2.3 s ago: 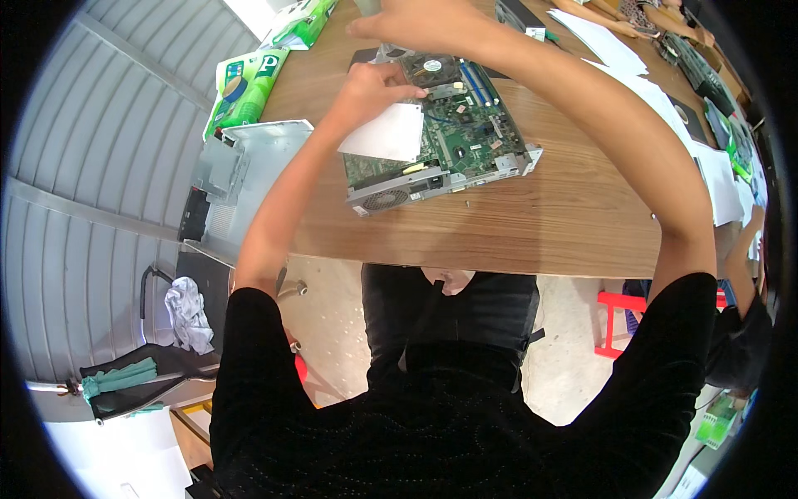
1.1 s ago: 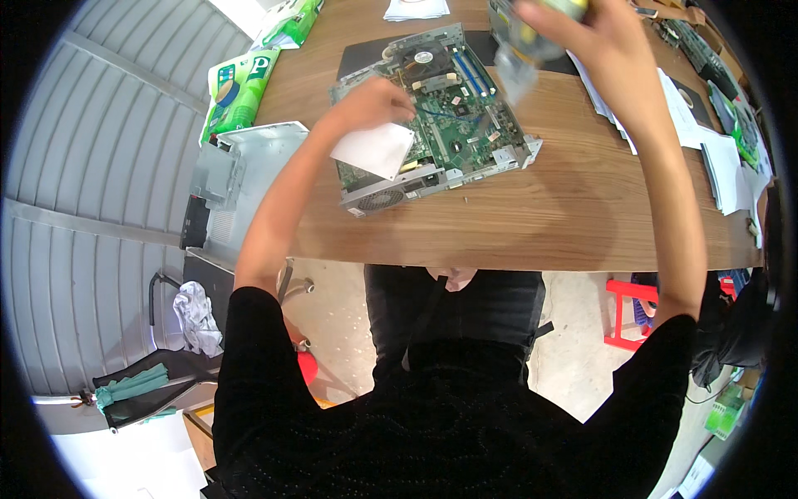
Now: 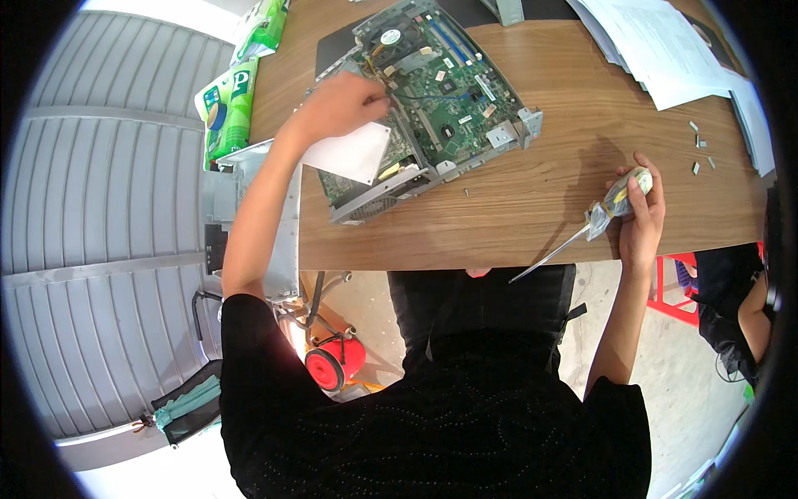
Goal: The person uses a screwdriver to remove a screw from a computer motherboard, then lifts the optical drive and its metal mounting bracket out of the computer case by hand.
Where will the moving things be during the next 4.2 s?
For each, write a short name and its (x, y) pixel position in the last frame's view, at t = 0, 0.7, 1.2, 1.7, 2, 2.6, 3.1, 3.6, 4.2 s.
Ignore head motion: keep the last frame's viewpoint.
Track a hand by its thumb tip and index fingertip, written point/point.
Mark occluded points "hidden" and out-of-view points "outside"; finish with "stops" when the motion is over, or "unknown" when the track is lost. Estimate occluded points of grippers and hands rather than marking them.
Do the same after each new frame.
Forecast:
screwdriver with plastic-wrapped yellow and black handle: (598, 217) (602, 222) (601, 252) (478, 135) (488, 134) (476, 137) (467, 140) (461, 141) (474, 146)
white rectangular insulating sheet: (350, 151) (436, 250) (341, 213) (368, 141) (357, 147) (360, 151) (359, 150) (360, 151) (374, 149)
small metal screw: (389, 100) (465, 193) (470, 201) stops
left hand: (380, 101)/(372, 104) (467, 197)/(455, 196) (334, 135)/(336, 143) (300, 90)/(307, 81) (319, 163)/(327, 151) (334, 156)/(338, 148) (334, 155)/(337, 148) (337, 155)/(333, 141) (399, 160)/(393, 118)
right hand: (633, 177)/(635, 156) (633, 182)/(636, 158) (608, 181)/(590, 170) (399, 92)/(413, 88) (405, 86)/(424, 79) (405, 92)/(417, 89) (401, 95)/(412, 89) (395, 101)/(409, 94) (400, 130)/(410, 105)

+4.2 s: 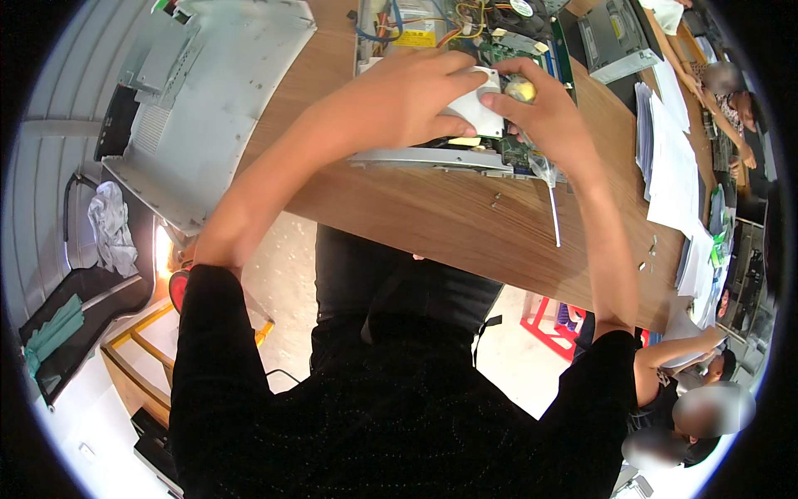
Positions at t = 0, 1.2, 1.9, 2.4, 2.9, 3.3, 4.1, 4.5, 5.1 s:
screwdriver with plastic-wrapped yellow and black handle: (544, 168) (556, 165) (555, 174) (555, 180) (556, 257) (535, 254) (537, 164) (546, 206) (676, 142)
small metal screw: (493, 205) (493, 205) (493, 205) (493, 205) (493, 205) (495, 208) (499, 136) stops
left hand: (464, 130)/(484, 82) (436, 133)/(480, 94) (434, 140)/(477, 104) (454, 133)/(478, 100) (455, 123)/(476, 91) (461, 125)/(478, 93) (464, 131)/(482, 100) (464, 128)/(480, 96) (469, 125)/(497, 124)
right hand: (483, 99)/(496, 79) (493, 99)/(498, 74) (496, 109)/(500, 81) (502, 105)/(511, 79) (516, 216)/(524, 212) (499, 218)/(502, 212) (514, 142)/(510, 135) (509, 140)/(524, 128) unknown

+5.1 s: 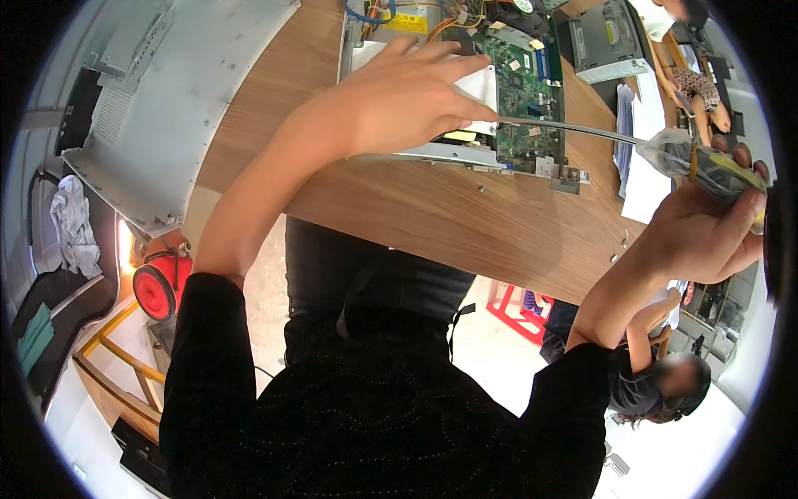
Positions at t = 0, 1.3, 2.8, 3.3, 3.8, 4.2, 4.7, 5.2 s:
screwdriver with plastic-wrapped yellow and black handle: (667, 152) (657, 157) (650, 167) (663, 148) (644, 125) (664, 170) (660, 144) (667, 181)
left hand: (459, 117)/(487, 117) (461, 116)/(483, 113) (483, 131)/(486, 121) (476, 125)/(477, 112) (479, 122)/(479, 113) (476, 124)/(476, 113) (479, 125)/(482, 115) (468, 117)/(475, 112)
right hand: (756, 202)/(762, 183) (748, 202)/(752, 182) (734, 215)/(741, 205) unknown

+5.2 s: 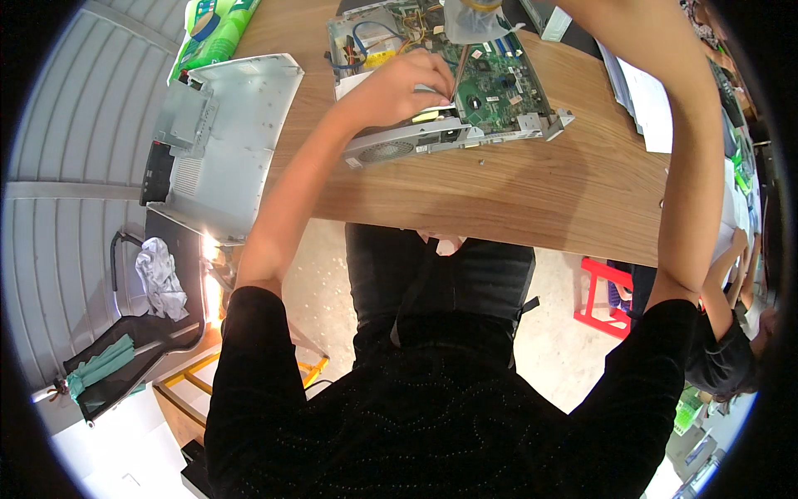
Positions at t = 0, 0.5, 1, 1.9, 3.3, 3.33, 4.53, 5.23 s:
screwdriver with plastic-wrapped yellow and black handle: (471, 25) (476, 17) (449, 4) (463, 7) (462, 27) (466, 26) (654, 193) (687, 261)
left hand: (441, 105)/(445, 99) (467, 77)/(459, 68) (456, 62)/(467, 50) (471, 58)/(479, 47) (464, 67)/(478, 66) (461, 66)/(475, 65) (443, 139)/(460, 144) (515, 175)/(526, 162)

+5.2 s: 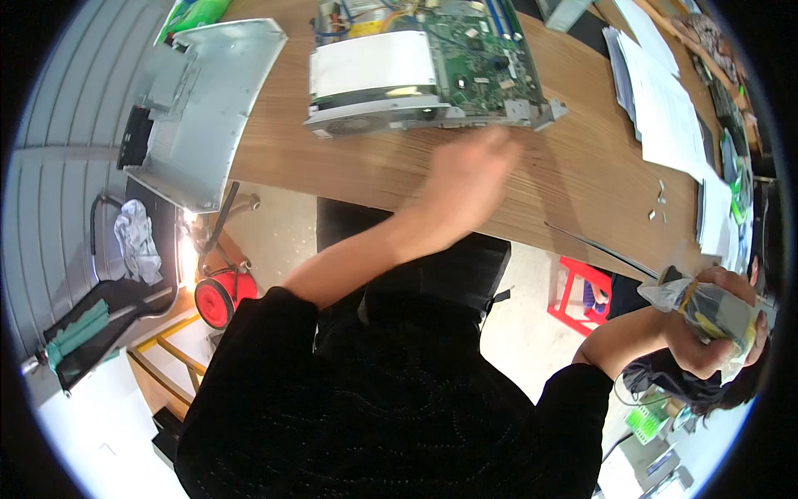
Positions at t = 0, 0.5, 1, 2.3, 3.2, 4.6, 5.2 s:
screwdriver with plastic-wrapped yellow and black handle: (671, 287) (648, 253) (647, 111) outside outside outside outside
small metal screw: hidden (456, 127) (415, 21) (433, 35) (434, 37) (433, 37) (426, 35)
left hand: (496, 162)/(509, 151) (461, 151)/(456, 148) (405, 24)/(409, 17) (431, 44)/(430, 33) (430, 39)/(431, 32) (426, 36)/(429, 29) outside
right hand: (731, 276)/(748, 325) (715, 274)/(733, 230) (732, 148)/(694, 94) outside outside outside unknown

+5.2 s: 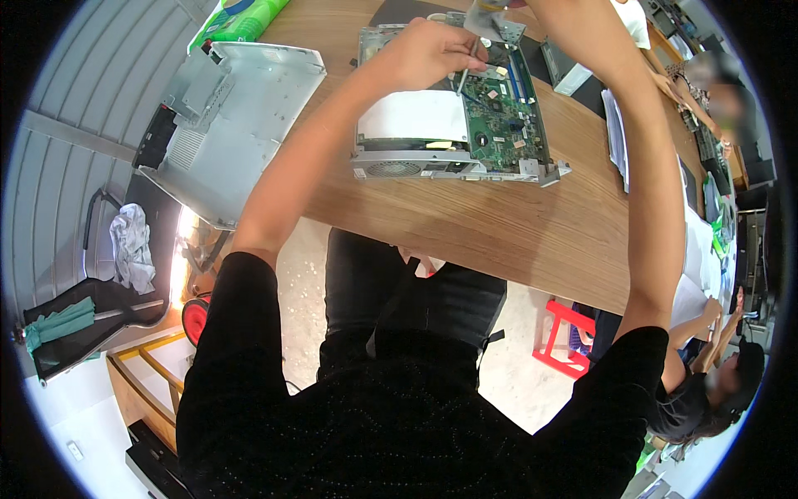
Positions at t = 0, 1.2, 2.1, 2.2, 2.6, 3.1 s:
screwdriver with plastic-wrapped yellow and black handle: (484, 21) (492, 17) (478, 17) (473, 15) (463, 11) outside
left hand: (474, 62)/(476, 57) (481, 59)/(482, 52) (469, 55)/(482, 59) (469, 55)/(484, 57) (470, 59)/(484, 61) (495, 70)/(492, 60)

